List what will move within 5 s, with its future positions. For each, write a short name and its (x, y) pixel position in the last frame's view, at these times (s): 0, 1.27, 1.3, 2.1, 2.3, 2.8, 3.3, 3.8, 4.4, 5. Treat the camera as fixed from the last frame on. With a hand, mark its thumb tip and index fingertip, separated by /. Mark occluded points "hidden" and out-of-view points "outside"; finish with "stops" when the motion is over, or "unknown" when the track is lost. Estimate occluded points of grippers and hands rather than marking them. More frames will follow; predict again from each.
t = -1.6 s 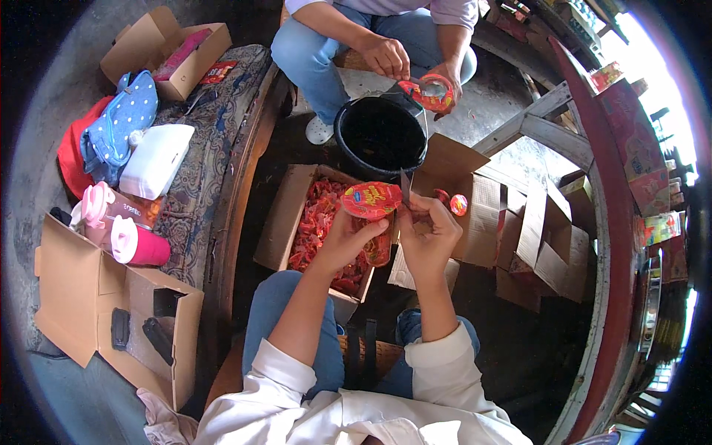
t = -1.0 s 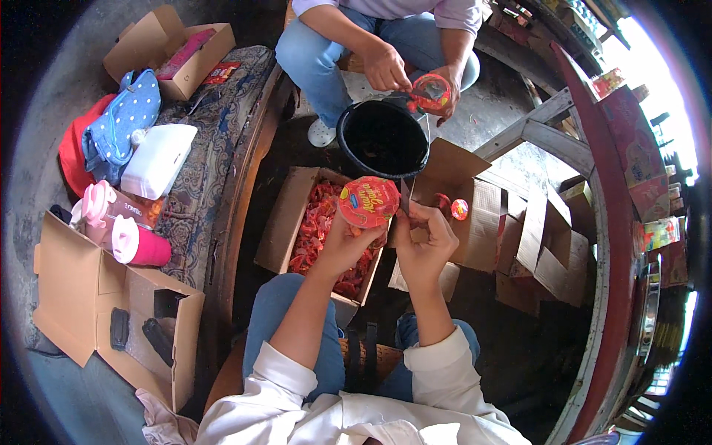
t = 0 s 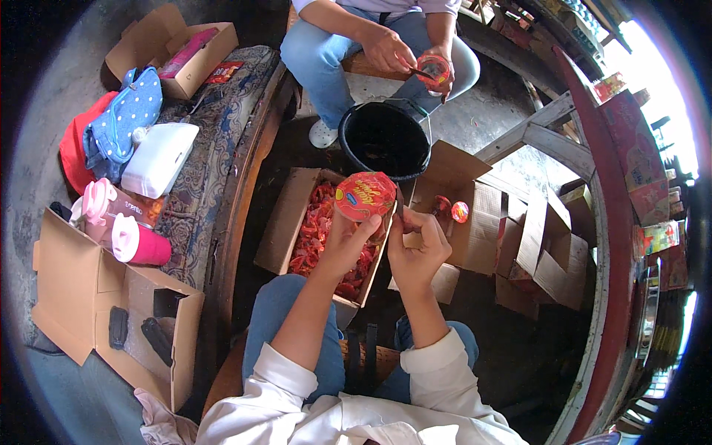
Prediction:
plastic drink cup with red Asam Jawa lid: (366, 197) (374, 203) (375, 203) (375, 204) (376, 206) (371, 208) (373, 215) (370, 210) (378, 217) (372, 216)
left hand: (377, 215)/(363, 187) (389, 225)/(371, 189) (390, 226)/(373, 189) (388, 226)/(369, 191) (391, 229)/(374, 191) (390, 231)/(372, 193) (390, 242)/(376, 199) (387, 235)/(372, 193) (392, 244)/(384, 201) (393, 247)/(380, 199)

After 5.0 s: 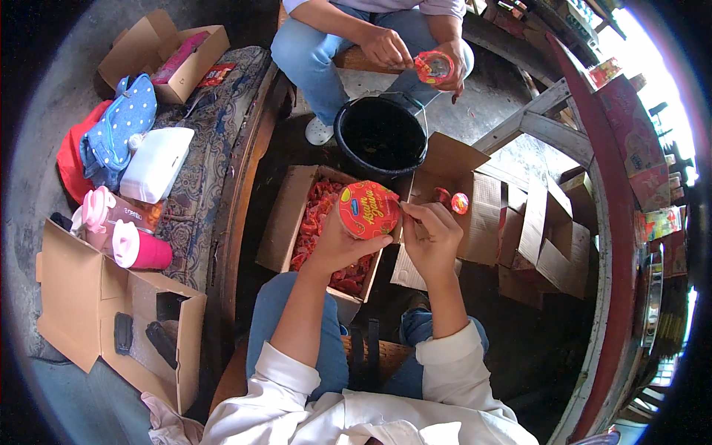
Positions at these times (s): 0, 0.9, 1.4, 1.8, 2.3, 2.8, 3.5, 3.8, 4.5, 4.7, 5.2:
plastic drink cup with red Asam Jawa lid: (368, 210) (376, 220) (384, 210) (369, 208) (361, 206) (361, 202) (367, 205) (372, 208) (363, 203) (368, 210) (373, 216)
small knife: (398, 202) (400, 197) (415, 188) (408, 191) (396, 197) (395, 198) (398, 193) stops
left hand: (390, 241)/(375, 193) (392, 251)/(381, 203) (395, 239)/(371, 188) (390, 233)/(363, 187) (379, 227)/(356, 184) (378, 222)/(352, 182) (385, 227)/(361, 186) (390, 232)/(367, 188) (387, 228)/(360, 183) (389, 235)/(365, 188) (391, 246)/(374, 195)
right hand: (409, 216)/(406, 205) (406, 215)/(406, 202) (411, 210)/(417, 197) (404, 209)/(409, 199) (396, 217)/(402, 205) (393, 217)/(398, 205) (400, 211)/(405, 199) (405, 210)/(408, 198) (396, 213)/(401, 202) (401, 212)/(404, 200) (404, 214)/(406, 202)

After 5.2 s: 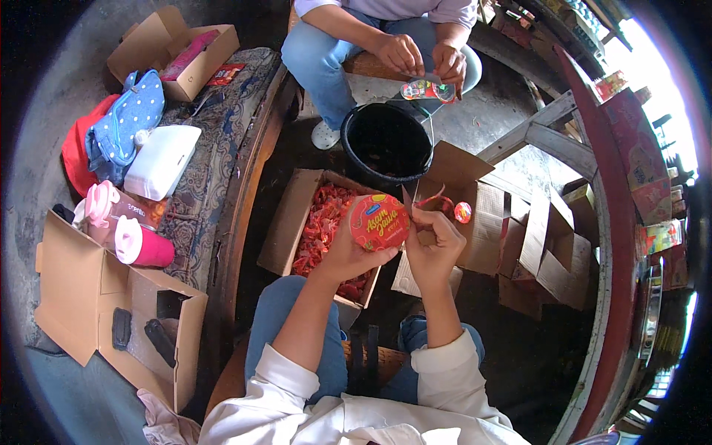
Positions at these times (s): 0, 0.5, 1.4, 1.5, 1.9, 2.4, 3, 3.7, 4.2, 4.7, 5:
plastic drink cup with red Asam Jawa lid: (379, 222) (379, 221) (378, 220) (377, 219) (369, 211) (365, 208) (366, 205) (376, 215) stops
left hand: (396, 253)/(381, 202) (399, 243)/(376, 195) (392, 247)/(383, 201) (392, 245)/(383, 200) (381, 238)/(372, 195) (379, 228)/(370, 193) (382, 225)/(380, 198) (387, 239)/(386, 206) (389, 233)/(377, 196) stops

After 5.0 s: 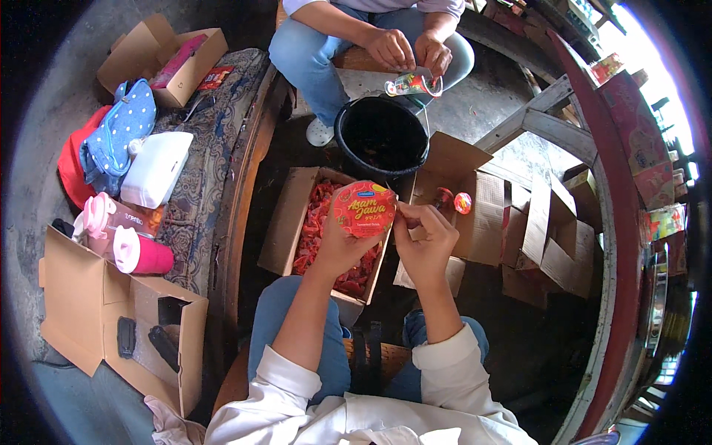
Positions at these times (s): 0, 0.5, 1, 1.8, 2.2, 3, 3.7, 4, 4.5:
plastic drink cup with red Asam Jawa lid: (365, 209) (360, 209) (366, 211) (371, 214) (364, 210) (372, 215) (363, 211) (370, 218) (373, 224)
left hand: (385, 232)/(373, 196) (382, 232)/(365, 191) (386, 236)/(372, 195) (390, 238)/(379, 197) (384, 234)/(372, 196) (389, 239)/(375, 195) (385, 236)/(368, 193) (390, 245)/(378, 199) (390, 252)/(376, 201)

